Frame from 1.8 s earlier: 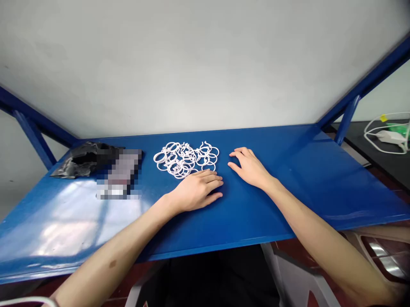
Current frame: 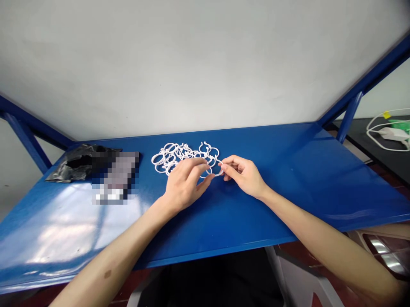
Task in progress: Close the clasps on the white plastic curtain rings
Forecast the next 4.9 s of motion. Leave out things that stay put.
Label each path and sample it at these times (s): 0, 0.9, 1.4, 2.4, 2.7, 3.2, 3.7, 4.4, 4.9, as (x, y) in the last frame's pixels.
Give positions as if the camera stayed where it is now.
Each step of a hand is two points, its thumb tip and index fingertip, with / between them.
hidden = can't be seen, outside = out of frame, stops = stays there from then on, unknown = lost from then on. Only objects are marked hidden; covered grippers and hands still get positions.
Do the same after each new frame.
white plastic curtain ring: (216, 168) (216, 176) (213, 174) (242, 155) (247, 155) stops
white plastic curtain ring: hidden hidden hidden (205, 172) (208, 168) (212, 169) (213, 172) (214, 175) (214, 177)
left hand: (210, 174)/(211, 168) (212, 172)/(211, 172) (212, 168)/(210, 166) (207, 176)/(204, 173) (208, 174)/(207, 175) (212, 175)/(211, 174) stops
right hand: (221, 165)/(219, 166) (218, 172)/(217, 166) (217, 176)/(213, 171) (245, 150)/(243, 151) (230, 156)/(230, 153) (216, 173)/(217, 174) (218, 171)/(217, 163) (218, 172)/(215, 173) (216, 174)/(211, 175)

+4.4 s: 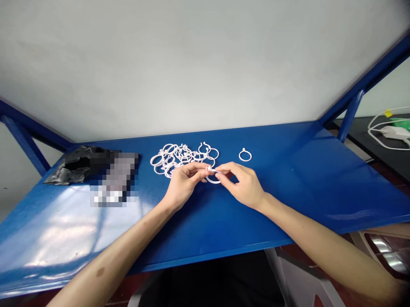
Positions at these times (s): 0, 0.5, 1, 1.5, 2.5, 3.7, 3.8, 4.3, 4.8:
white plastic curtain ring: (213, 177) (214, 179) (228, 165) (240, 153) stops
white plastic curtain ring: (213, 154) (213, 154) (213, 154) (224, 159) (213, 179) (237, 158) stops
white plastic curtain ring: (209, 162) (209, 162) (209, 162) (209, 162) (209, 162) (210, 174) (214, 175) (213, 170) (210, 175)
left hand: (212, 170)/(210, 169) (211, 172)/(211, 172) (201, 166)/(203, 156) (203, 171)/(204, 162) (209, 175)/(212, 178) (200, 164)/(202, 165) (200, 165)/(201, 166) (206, 166)/(207, 167) (203, 169)/(207, 172)
right hand: (217, 174)/(215, 174) (215, 176)/(210, 177) (235, 152)/(229, 146) (223, 162)/(222, 163) (217, 176)/(217, 180) (209, 184)/(205, 176) (211, 181)/(210, 177) (217, 169)/(212, 163) (214, 177)/(206, 177)

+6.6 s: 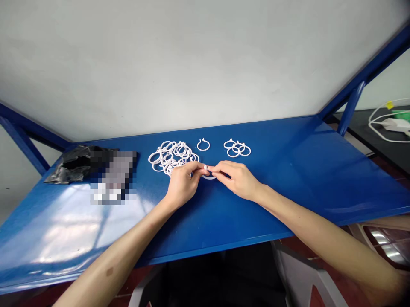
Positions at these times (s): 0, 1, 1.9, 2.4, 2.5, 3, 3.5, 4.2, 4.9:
white plastic curtain ring: (209, 172) hidden (233, 149) hidden hidden hidden hidden hidden hidden
white plastic curtain ring: (203, 145) (211, 162) (211, 172) (214, 169) (222, 161) (232, 150) hidden hidden hidden
left hand: (203, 167)/(208, 170) (211, 168)/(214, 169) (208, 167)/(211, 170) (209, 170)/(208, 164) (203, 167)/(200, 155) (198, 163)/(197, 164) (209, 175)/(209, 174) (201, 161)/(202, 158) (207, 166)/(205, 169)
right hand: (214, 173)/(208, 175) (226, 152)/(225, 152) (215, 170)/(213, 173) (215, 167)/(213, 168) (223, 154)/(221, 156) (228, 152)/(224, 149) (214, 166)/(213, 169) (210, 173)/(207, 163) (213, 167)/(211, 166)

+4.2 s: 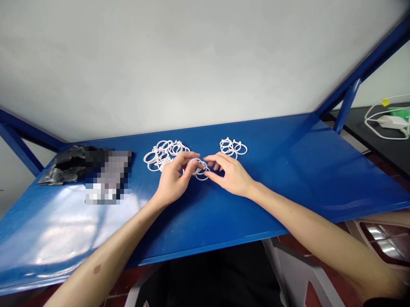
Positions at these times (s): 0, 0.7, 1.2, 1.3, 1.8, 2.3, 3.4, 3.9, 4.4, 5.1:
white plastic curtain ring: (200, 167) (203, 171) (203, 169) (203, 169) (204, 168) (206, 176) (238, 148) (238, 148) hidden hidden
white plastic curtain ring: (202, 174) (202, 174) (202, 174) (202, 174) (202, 174) hidden (208, 170) (207, 165) (211, 163) (213, 169)
left hand: (197, 160)/(198, 157) (202, 165)/(201, 168) (204, 164)/(204, 161) (205, 164)/(205, 163) (205, 164)/(205, 161) (205, 170)/(204, 172) (204, 168)/(206, 168) (202, 167)/(203, 168) (200, 166)/(201, 167) (206, 172)/(208, 166)
right hand: (205, 172)/(203, 162) (208, 166)/(207, 165) (208, 170)/(209, 168) (208, 170)/(209, 169) (209, 166)/(209, 163) (208, 175)/(206, 177) (216, 158)/(215, 156) (216, 166)/(211, 158) (215, 163)/(212, 157) (214, 160)/(209, 162)

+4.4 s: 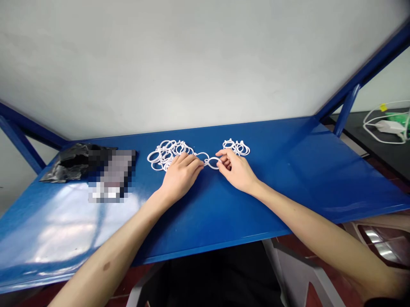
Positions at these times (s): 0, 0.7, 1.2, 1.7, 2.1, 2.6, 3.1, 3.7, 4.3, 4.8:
white plastic curtain ring: (214, 163) (216, 169) (217, 170) (212, 162) (209, 172) (210, 169) (242, 142) stops
white plastic curtain ring: (202, 159) (200, 161) (200, 161) (200, 161) (200, 161) (200, 161) (200, 160) (210, 159) (211, 174) (217, 167)
left hand: (203, 166)/(203, 167) (209, 172)/(211, 166) (209, 174)/(212, 172) (204, 162)/(205, 157) (202, 165)/(204, 170) (206, 165)/(207, 167) (199, 165)/(200, 166) (201, 165)/(209, 167) (205, 169)/(210, 172) (205, 167)/(207, 162)
right hand: (218, 163)/(215, 157) (218, 161)/(212, 162) (215, 161)/(212, 163) (215, 165)/(208, 158) (213, 171)/(204, 170) (215, 168)/(207, 168) (241, 140)/(241, 140) (219, 157)/(218, 152) (212, 171)/(212, 175) (216, 162)/(214, 165)

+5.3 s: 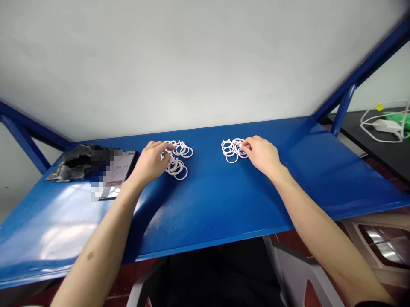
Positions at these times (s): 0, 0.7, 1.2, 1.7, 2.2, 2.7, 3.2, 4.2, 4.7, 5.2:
white plastic curtain ring: hidden (171, 157) (210, 170) (211, 172) (225, 153) (241, 145) hidden hidden hidden hidden
white plastic curtain ring: hidden hidden hidden hidden hidden hidden (175, 165) (205, 175) (209, 172) (208, 168)
left hand: (166, 154)/(175, 151) (177, 156)/(180, 155) (207, 167)/(209, 161) (207, 171)/(210, 171) (189, 163)/(197, 158) (177, 165)/(187, 165) (179, 163)/(182, 165) (208, 169)/(208, 164) (206, 168)/(208, 162) (206, 163)/(200, 168)
right hand: (242, 147)/(243, 148) (230, 150)/(230, 150) (211, 168)/(210, 166) (211, 171)/(209, 176) (224, 150)/(224, 151) (235, 143)/(237, 145) (231, 146)/(230, 148) (207, 174)/(209, 168) (212, 167)/(209, 165) (212, 170)/(209, 166)

